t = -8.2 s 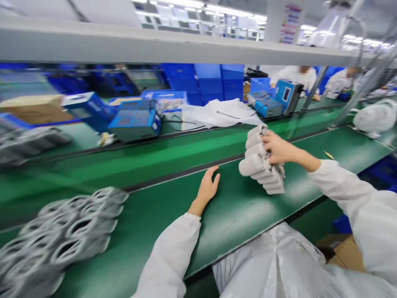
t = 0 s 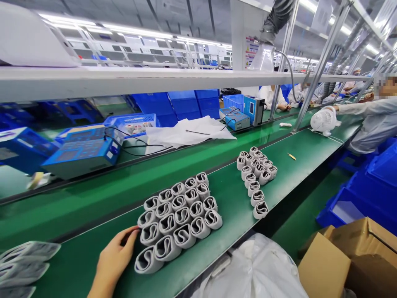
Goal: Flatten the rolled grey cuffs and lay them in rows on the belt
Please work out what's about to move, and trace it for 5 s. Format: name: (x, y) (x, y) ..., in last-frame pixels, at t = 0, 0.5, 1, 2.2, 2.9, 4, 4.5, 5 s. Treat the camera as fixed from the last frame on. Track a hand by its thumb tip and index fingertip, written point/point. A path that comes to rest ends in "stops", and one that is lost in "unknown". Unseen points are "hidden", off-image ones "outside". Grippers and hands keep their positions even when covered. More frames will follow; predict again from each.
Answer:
bunch of rolled grey cuffs: hidden hidden (305, 141) (276, 148) (263, 165) (258, 182) (255, 177) (253, 176)
row of rolled grey cuffs: (253, 189) (253, 189) (253, 189) (255, 185) (221, 185) stops
left hand: (136, 229)/(138, 229) (135, 232)/(137, 234) (155, 219)/(159, 214) (255, 192)/(256, 180) (243, 164)/(242, 158) (239, 166)/(239, 160) stops

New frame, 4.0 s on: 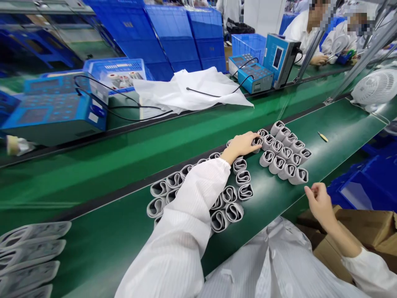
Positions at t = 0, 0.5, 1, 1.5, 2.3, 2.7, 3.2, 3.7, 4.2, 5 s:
row of grey fabric cuffs: (215, 222) (215, 222) (215, 222) (215, 222) (215, 222) (215, 222) (210, 222) (216, 216) (230, 215) (230, 215)
row of grey fabric cuffs: (218, 201) (218, 201) (218, 201) (218, 201) (218, 201) (218, 201) (218, 201) (218, 201) (204, 201) (215, 197)
bunch of rolled grey cuffs: (283, 168) (280, 161) (278, 160) (277, 160) (283, 159) (294, 154) hidden hidden hidden hidden
row of rolled grey cuffs: (241, 170) (241, 170) (241, 170) (241, 170) (253, 165) (274, 152) (272, 144) stops
left hand: (261, 146)/(260, 137) (260, 144)/(262, 137) (260, 144)/(262, 137) (260, 146)/(263, 138) (264, 183)/(270, 156) (287, 162)/(286, 141) (182, 241)/(160, 233) (203, 244)/(161, 228) (208, 246)/(177, 231) (208, 246)/(190, 225)
right hand: (303, 185)/(307, 190) (269, 159)/(267, 152) (268, 156)/(267, 153) (266, 156)/(265, 154) (276, 139)/(279, 129) (288, 135)/(290, 127) (231, 209)/(237, 196) (236, 184)/(236, 173) (234, 198)/(232, 195) (223, 181)/(226, 172)

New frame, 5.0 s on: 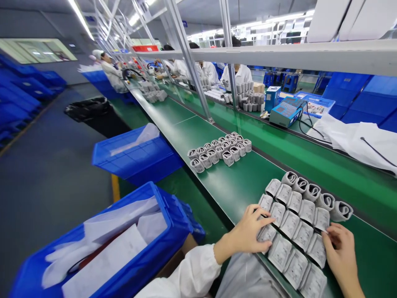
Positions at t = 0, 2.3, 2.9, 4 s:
row of grey fabric cuffs: (313, 192) (390, 165) (392, 167) (381, 166)
row of grey fabric cuffs: (295, 202) (309, 203) stops
grey fabric cuff: (342, 211) outside outside outside
left hand: (269, 250)/(276, 220) (329, 155)/(311, 126) (323, 153)/(316, 129) (317, 150)/(312, 128)
right hand: (322, 234)/(329, 232) outside outside (396, 189)/outside

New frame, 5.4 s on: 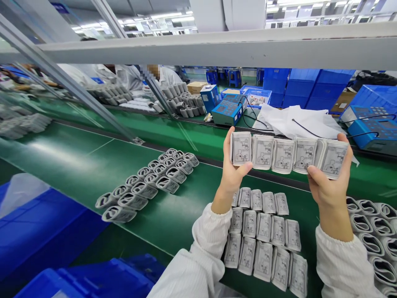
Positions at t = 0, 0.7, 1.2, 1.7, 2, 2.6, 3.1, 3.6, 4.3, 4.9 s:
grey fabric cuff: (333, 159) (334, 159) (333, 158) (326, 154) (326, 155) (325, 155) (325, 156) (324, 156) (324, 156) (321, 156)
left hand: (250, 162)/(232, 127) (258, 169)/(231, 128) (257, 166)/(232, 128) (257, 159)/(236, 129) (258, 160)/(235, 129) (255, 159)/(234, 130) stops

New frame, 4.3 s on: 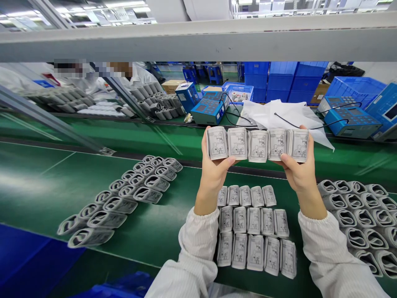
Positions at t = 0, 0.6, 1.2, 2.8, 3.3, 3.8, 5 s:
row of grey fabric cuffs: (257, 145) (256, 145) (255, 146) (245, 169) (246, 169) (233, 179) (233, 179)
grey fabric cuff: (299, 145) (297, 145) (296, 146) (266, 166) (270, 165) (295, 167) hidden
left hand: (236, 156)/(209, 126) (233, 156)/(208, 126) (232, 157)/(208, 128) (227, 176)/(227, 161) (260, 174)/(260, 160) (266, 183)/(260, 154) (148, 213)/(136, 214)
right hand: (278, 154)/(298, 126) (295, 148)/(299, 126) (312, 143)/(298, 126) (265, 173)/(263, 163) (264, 174)/(263, 164) (276, 175)/(282, 153) (276, 187)/(271, 171)

